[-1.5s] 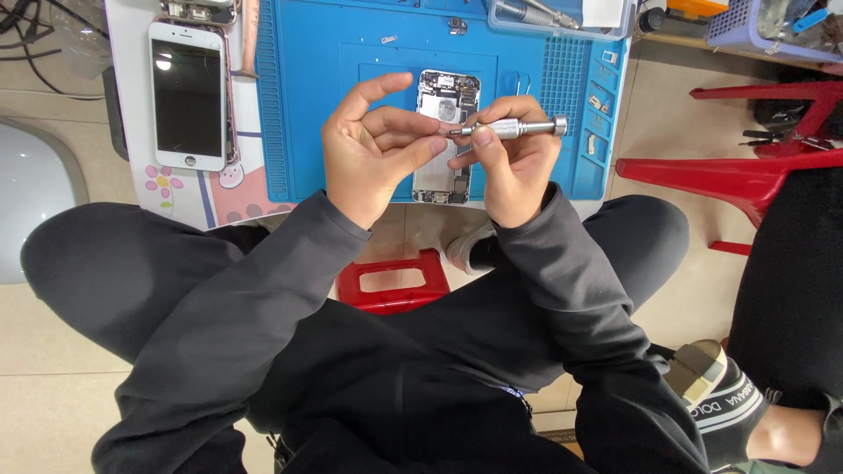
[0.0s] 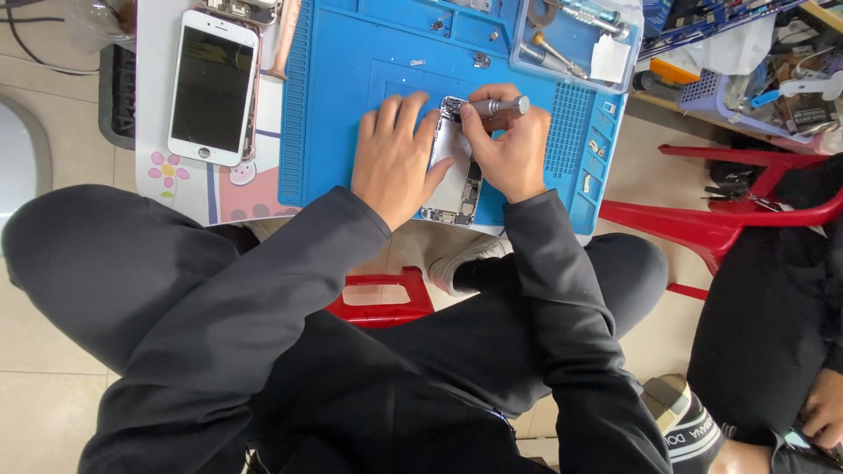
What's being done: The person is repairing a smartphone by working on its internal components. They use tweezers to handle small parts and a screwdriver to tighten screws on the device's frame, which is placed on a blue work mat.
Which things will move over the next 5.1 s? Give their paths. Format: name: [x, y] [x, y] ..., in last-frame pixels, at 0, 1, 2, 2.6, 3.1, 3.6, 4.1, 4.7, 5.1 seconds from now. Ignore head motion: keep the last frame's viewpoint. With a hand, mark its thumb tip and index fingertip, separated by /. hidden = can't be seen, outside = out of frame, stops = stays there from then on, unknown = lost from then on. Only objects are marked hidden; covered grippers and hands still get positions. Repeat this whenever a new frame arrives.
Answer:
silver precision screwdriver with thick grip: [498, 107] [486, 93] hidden hidden hidden hidden hidden hidden [513, 83]
left hand: [452, 159]/[433, 115] [454, 161]/[436, 113] [456, 163]/[445, 116] stops
right hand: [465, 106]/[472, 101] [451, 99]/[461, 96] [453, 86]/[462, 85] [464, 72]/[468, 71] [480, 74]/[467, 61] [472, 79]/[471, 73] [467, 80]/[461, 76] [461, 76]/[453, 64] [537, 50]/[523, 45]

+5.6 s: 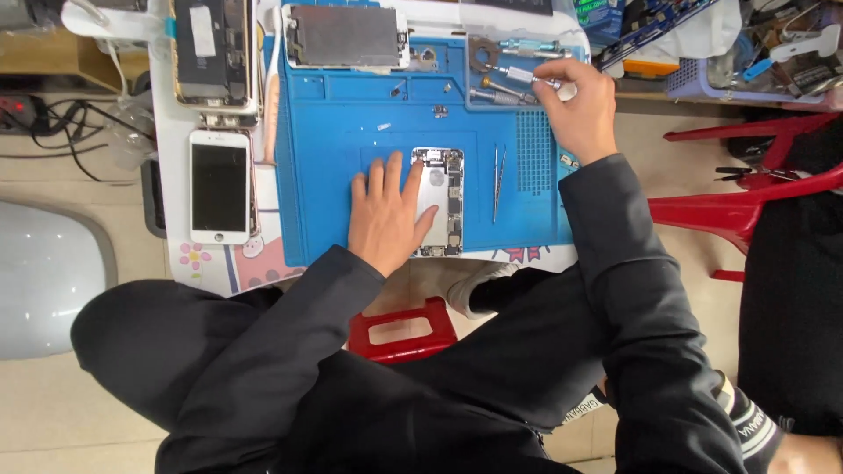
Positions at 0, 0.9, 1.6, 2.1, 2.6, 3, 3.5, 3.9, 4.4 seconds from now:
slim silver screwdriver with wide cap: [532, 51] [532, 51] [532, 51] [532, 51] [536, 55] [538, 59] [542, 62] [571, 80] [501, 170]
curved metal tweezers: [498, 183] [494, 188] [384, 151] [398, 153] [475, 157] [484, 170] [503, 162] stops
left hand: [434, 203]/[415, 162] [399, 228]/[406, 208] [412, 225]/[403, 197] [352, 140]/[353, 126] [354, 130]/[355, 134] [353, 129]/[351, 135] [348, 122]/[344, 131] [368, 127]/[385, 133] [404, 173]/[418, 180]
right hand: [539, 81]/[534, 74] [499, 167]/[506, 170] [415, 128]/[410, 120] [444, 134]/[430, 133] [500, 155]/[489, 140] [509, 166]/[490, 161] [533, 62]/[541, 55] [550, 71]/[559, 65] [491, 171]/[489, 166]

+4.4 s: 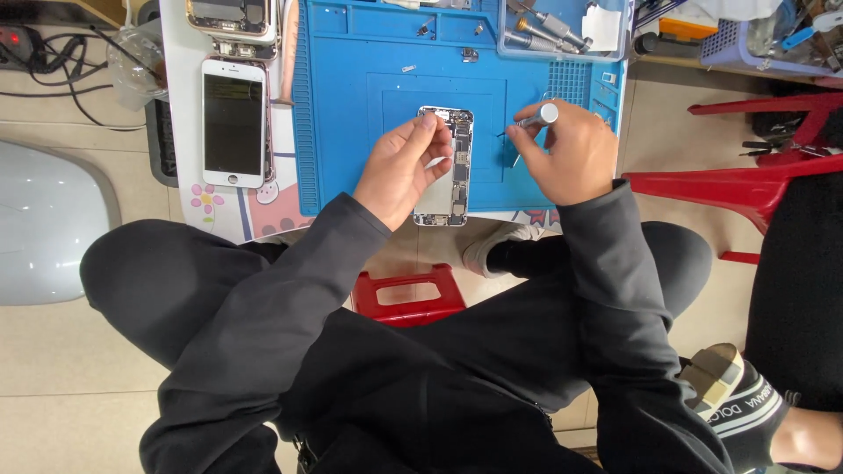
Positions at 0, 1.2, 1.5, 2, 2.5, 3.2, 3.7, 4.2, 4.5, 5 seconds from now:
slim silver screwdriver with wide cap: [533, 120] [514, 143] [511, 144] [530, 133] [539, 127] [540, 120] [507, 94] [468, 93] stops
left hand: [430, 118]/[444, 128] [433, 122]/[451, 129] [434, 121]/[454, 132] [445, 131]/[452, 128] [452, 139]/[454, 136] [451, 138]/[449, 131] [432, 153]/[412, 107] [431, 155]/[416, 113] stops
right hand: [522, 122]/[520, 117] [496, 140]/[499, 136] [496, 140]/[498, 136] [508, 129]/[505, 125] [518, 128]/[521, 120] [520, 122]/[516, 115] [484, 102]/[484, 92] [448, 103]/[450, 97] [445, 104]/[449, 103] [444, 106]/[446, 109]

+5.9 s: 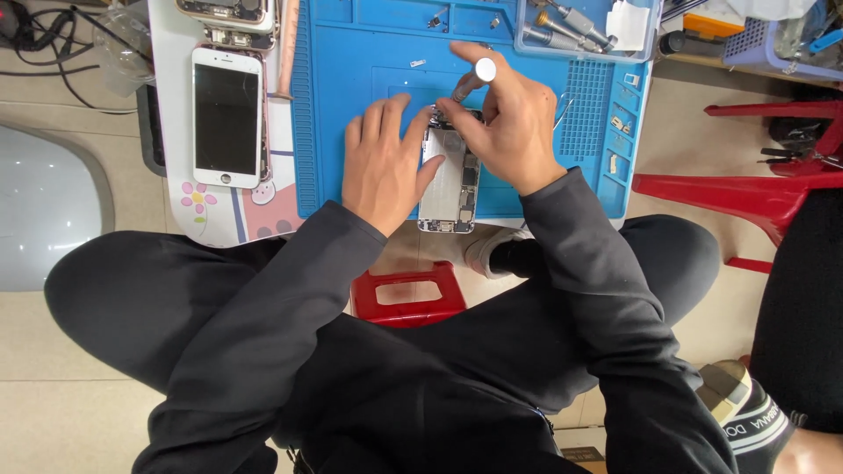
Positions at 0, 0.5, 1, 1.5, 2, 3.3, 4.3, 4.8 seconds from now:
slim silver screwdriver with wide cap: [468, 83] [470, 95] hidden hidden hidden [613, 2] [597, 18] [597, 18]
curved metal tweezers: [560, 116] [560, 116] [560, 116] [560, 116] [560, 116] [560, 116] [550, 115] [690, 161]
left hand: [441, 155]/[425, 111] [438, 158]/[426, 113] [440, 156]/[426, 111] [440, 156]/[426, 111] [440, 157]/[427, 113] [438, 160]/[446, 123] [447, 163]/[442, 126] [394, 343]/[398, 333]
right hand: [444, 98]/[456, 49] [466, 88]/[454, 83] [461, 74]/[450, 74] [448, 75]/[454, 69] [459, 80]/[447, 74] [632, 3]/[626, 2] [553, 117]/[557, 116] [651, 175]/[643, 156]

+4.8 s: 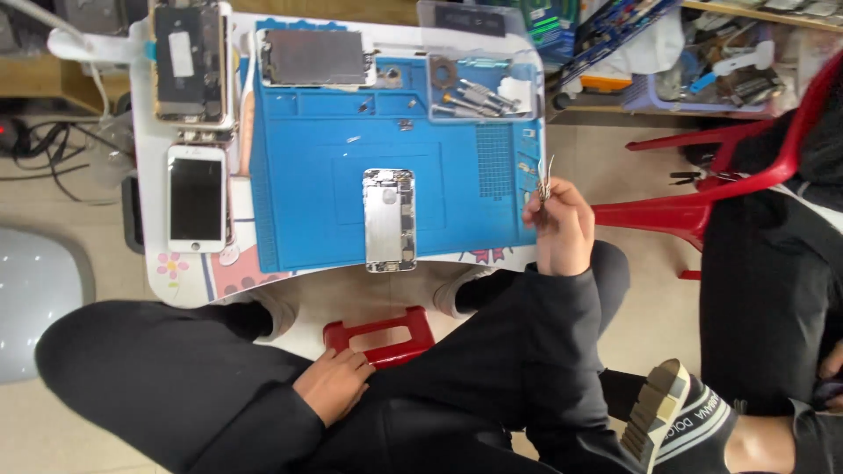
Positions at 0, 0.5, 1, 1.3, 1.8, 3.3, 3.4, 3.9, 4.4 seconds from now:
curved metal tweezers: [544, 190] [525, 237] [506, 235] [488, 210] [458, 156] [459, 155] [459, 159] [467, 165] [451, 161]
left hand: [366, 386]/[369, 375] [359, 398]/[377, 376] [392, 375]/[395, 369] [394, 374]/[397, 374] [396, 388]/[406, 372] [354, 137]/[353, 132] [358, 137]/[353, 134] [353, 133]/[349, 136] [378, 180]/[374, 190]
right hand: [547, 205]/[538, 191] [530, 245]/[516, 232] [515, 246]/[507, 233] [500, 215]/[490, 201] [445, 158]/[448, 150] [446, 164]/[450, 166] [447, 163]/[451, 163] [456, 158]/[451, 152] [443, 161]/[435, 158]

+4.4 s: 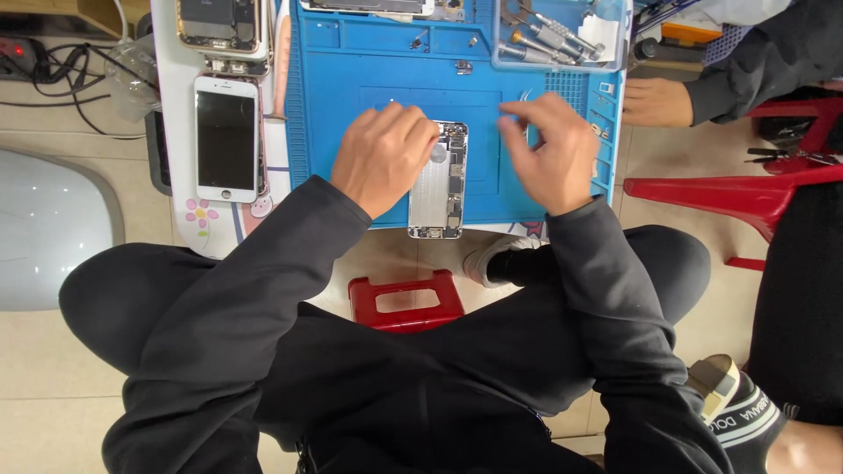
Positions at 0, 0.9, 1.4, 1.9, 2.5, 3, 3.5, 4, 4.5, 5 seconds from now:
curved metal tweezers: [523, 121] [523, 121] [523, 121] [523, 121] [523, 121] [523, 121] [523, 121] [523, 121] [523, 137] [548, 124]
left hand: [430, 132]/[424, 144] [410, 155]/[407, 122] [409, 157]/[422, 127] [418, 161]/[421, 127] [417, 167]/[419, 135] [418, 167]/[419, 134] [417, 166]/[418, 134] [416, 167]/[418, 137] [382, 122]/[372, 98] [385, 114]/[405, 85]
right hand: [509, 114]/[500, 109] [441, 126]/[440, 128] [438, 129]/[434, 132] [436, 124]/[437, 131] [432, 126]/[435, 133] [431, 126]/[432, 130] [430, 126]/[435, 131] [432, 125]/[434, 130] [548, 136]/[520, 134] [546, 128]/[552, 119]

